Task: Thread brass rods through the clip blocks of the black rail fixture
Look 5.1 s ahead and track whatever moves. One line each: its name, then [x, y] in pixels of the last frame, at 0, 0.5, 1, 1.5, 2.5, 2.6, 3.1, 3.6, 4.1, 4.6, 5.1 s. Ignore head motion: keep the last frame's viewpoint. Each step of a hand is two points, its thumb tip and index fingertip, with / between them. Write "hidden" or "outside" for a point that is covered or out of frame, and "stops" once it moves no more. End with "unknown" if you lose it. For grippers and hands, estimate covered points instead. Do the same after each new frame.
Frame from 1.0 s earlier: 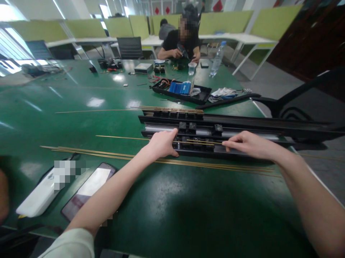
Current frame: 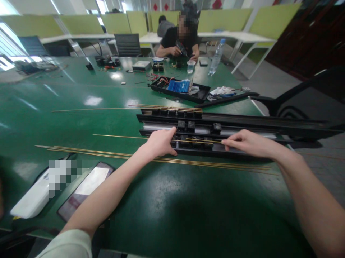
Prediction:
long thin brass rod: [260, 146] [265, 148] [266, 147] [265, 147] [267, 150] [267, 149] [268, 149] [269, 149] stops
right hand: [220, 143]/[228, 152] [223, 144]/[231, 153] [223, 144]/[231, 153] [223, 145]/[232, 153] [226, 145]/[233, 153] [227, 145]/[234, 153] [227, 144]/[234, 153] [229, 146]/[236, 152] [230, 146]/[237, 153] stops

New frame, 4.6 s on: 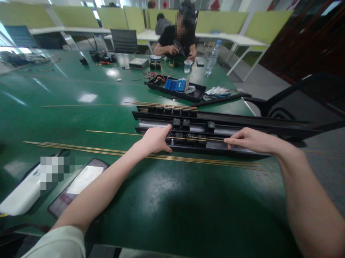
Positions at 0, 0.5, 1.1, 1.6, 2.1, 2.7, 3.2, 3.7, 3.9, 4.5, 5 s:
long thin brass rod: [258, 145] [258, 145] [256, 145] [254, 145] [253, 144] [258, 143] [261, 144] [261, 144] [261, 143] [267, 141] [268, 139]
left hand: [171, 152]/[169, 133] [171, 151]/[169, 134] [170, 151]/[168, 133] [170, 151]/[168, 133] [169, 150]/[168, 133] [170, 150]/[169, 133] [171, 151]/[170, 133] [175, 151]/[171, 133] [176, 150]/[171, 133] [198, 132]/[195, 135] [201, 134]/[200, 136]
right hand: [223, 142]/[229, 149] [223, 142]/[230, 150] [225, 142]/[230, 150] [224, 140]/[231, 149] [224, 141]/[232, 150] [230, 141]/[236, 150] [231, 141]/[236, 150] [232, 142]/[236, 148] [233, 143]/[236, 149] [235, 141]/[239, 148] [236, 140]/[239, 147]

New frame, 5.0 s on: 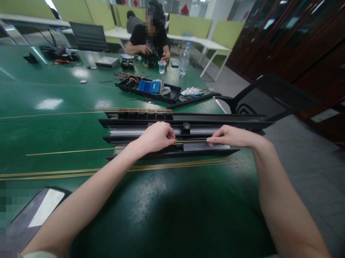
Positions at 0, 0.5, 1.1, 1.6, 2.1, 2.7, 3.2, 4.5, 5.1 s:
long thin brass rod: [234, 138] [236, 138] [235, 143] [235, 141] [235, 140] [236, 141] [238, 142] [239, 143] [251, 149]
left hand: [175, 140]/[174, 141] [174, 140]/[173, 143] [174, 139]/[173, 142] [172, 136]/[172, 137] [173, 150]/[174, 139] stops
right hand: [208, 142]/[212, 147] [200, 140]/[202, 145] [190, 143]/[185, 143] [190, 142]/[185, 143] [192, 143]/[186, 143] [193, 143]/[187, 143] [194, 143]/[189, 143] [197, 143]/[191, 144] [209, 140]/[204, 139]

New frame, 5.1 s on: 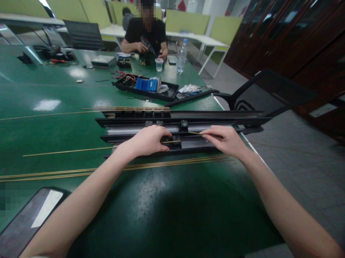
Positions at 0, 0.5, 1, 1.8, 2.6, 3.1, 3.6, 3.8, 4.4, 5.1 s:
long thin brass rod: [248, 144] [265, 144] [284, 143] [233, 163] [212, 162] [121, 148] [115, 169] [111, 155] [107, 166] [112, 167]
left hand: [169, 148]/[171, 136] [181, 146]/[185, 130] [211, 163]/[215, 144] [174, 152]/[175, 152] [224, 172]/[226, 164] [166, 159]/[160, 161] [233, 172]/[229, 172] [213, 165]/[211, 166] [159, 165]/[153, 169] [142, 169]/[144, 169]

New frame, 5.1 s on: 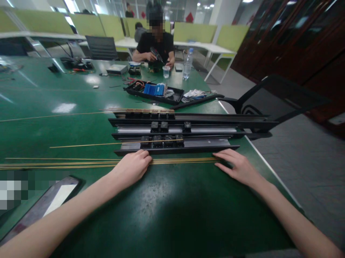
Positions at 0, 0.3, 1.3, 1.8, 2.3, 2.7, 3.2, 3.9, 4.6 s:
bundle of long brass rods: [126, 163] [124, 164] [132, 164] [133, 163] [139, 164] [139, 164] [140, 164] [131, 164] [128, 163]
left hand: [147, 163]/[148, 164] [145, 164]/[149, 164] [170, 185]/[171, 162] [173, 185]/[172, 161] [173, 186]/[171, 161] [173, 185]/[171, 161] [165, 185]/[163, 160] [159, 183]/[157, 160] [147, 143]/[148, 127]
right hand: [218, 163]/[213, 156] [210, 161]/[204, 161] [245, 150]/[243, 147] [242, 151]/[240, 146] [246, 151]/[242, 148] [246, 150]/[241, 150] [241, 160]/[241, 150] [197, 170]/[189, 161] [188, 140]/[185, 133]

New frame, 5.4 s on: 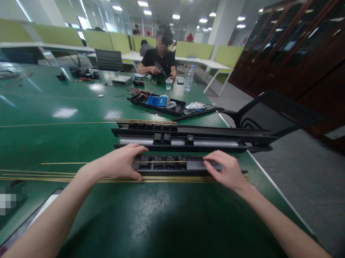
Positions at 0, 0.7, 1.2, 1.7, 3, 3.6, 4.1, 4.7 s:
black rail with three clip blocks: [180, 143] [179, 144] [181, 136] [173, 106] [167, 135] stops
long black rail fitted with brass rods: [194, 132] [194, 132] [194, 132] [194, 132] [193, 141] [192, 148] stops
left hand: [140, 173]/[147, 149] [145, 150]/[149, 134] [143, 142]/[145, 126] [142, 110]/[145, 97] [145, 115]/[142, 125] [143, 113]/[141, 118] [159, 167]/[158, 158] [159, 160]/[158, 163]
right hand: [206, 160]/[204, 159] [201, 151]/[198, 138] [207, 145]/[202, 132] [192, 113]/[190, 101] [187, 127]/[184, 125] [198, 133]/[193, 130] [212, 170]/[208, 157] [187, 163]/[184, 160]

